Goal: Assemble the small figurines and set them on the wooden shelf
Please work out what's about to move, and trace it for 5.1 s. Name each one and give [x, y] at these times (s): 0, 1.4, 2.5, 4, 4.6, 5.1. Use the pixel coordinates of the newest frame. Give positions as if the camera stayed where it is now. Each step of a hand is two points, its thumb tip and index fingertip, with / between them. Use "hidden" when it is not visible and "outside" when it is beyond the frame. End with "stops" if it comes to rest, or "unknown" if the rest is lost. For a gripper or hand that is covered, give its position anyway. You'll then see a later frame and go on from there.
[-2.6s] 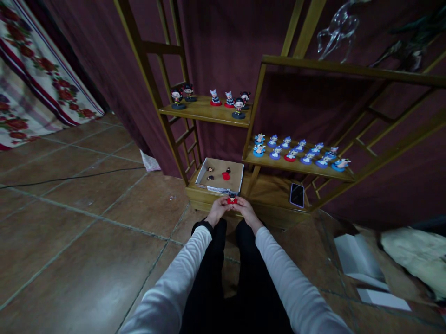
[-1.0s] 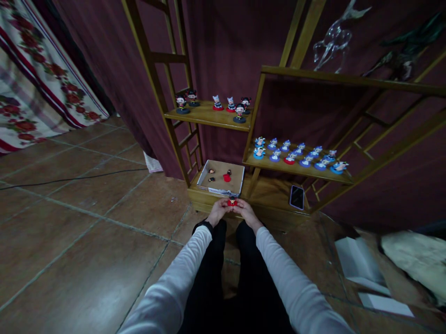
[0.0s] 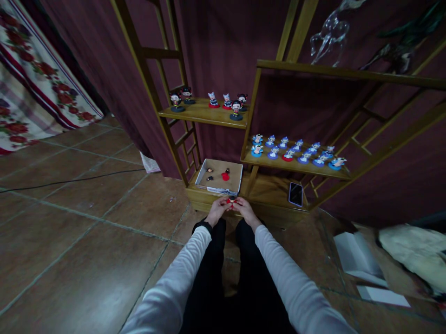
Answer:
right hand: [232, 203]/[232, 200] [235, 202]/[234, 198] [232, 205]/[233, 200] [234, 203]/[234, 198] [242, 199]/[241, 196] [246, 200]/[245, 197]

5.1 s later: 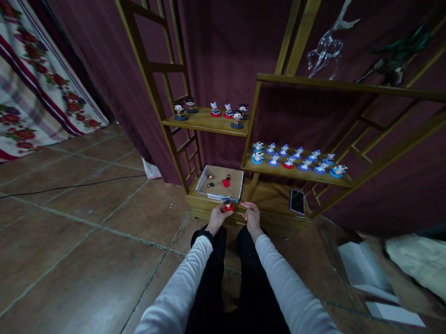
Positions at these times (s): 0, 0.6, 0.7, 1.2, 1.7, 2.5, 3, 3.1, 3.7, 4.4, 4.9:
right hand: [247, 208]/[246, 205] [247, 207]/[248, 204] [247, 207]/[248, 204] [235, 209]/[234, 206] [235, 213]/[234, 207] [234, 213]/[234, 206] [234, 210]/[233, 206] [235, 210]/[233, 206] [232, 211]/[232, 208] stops

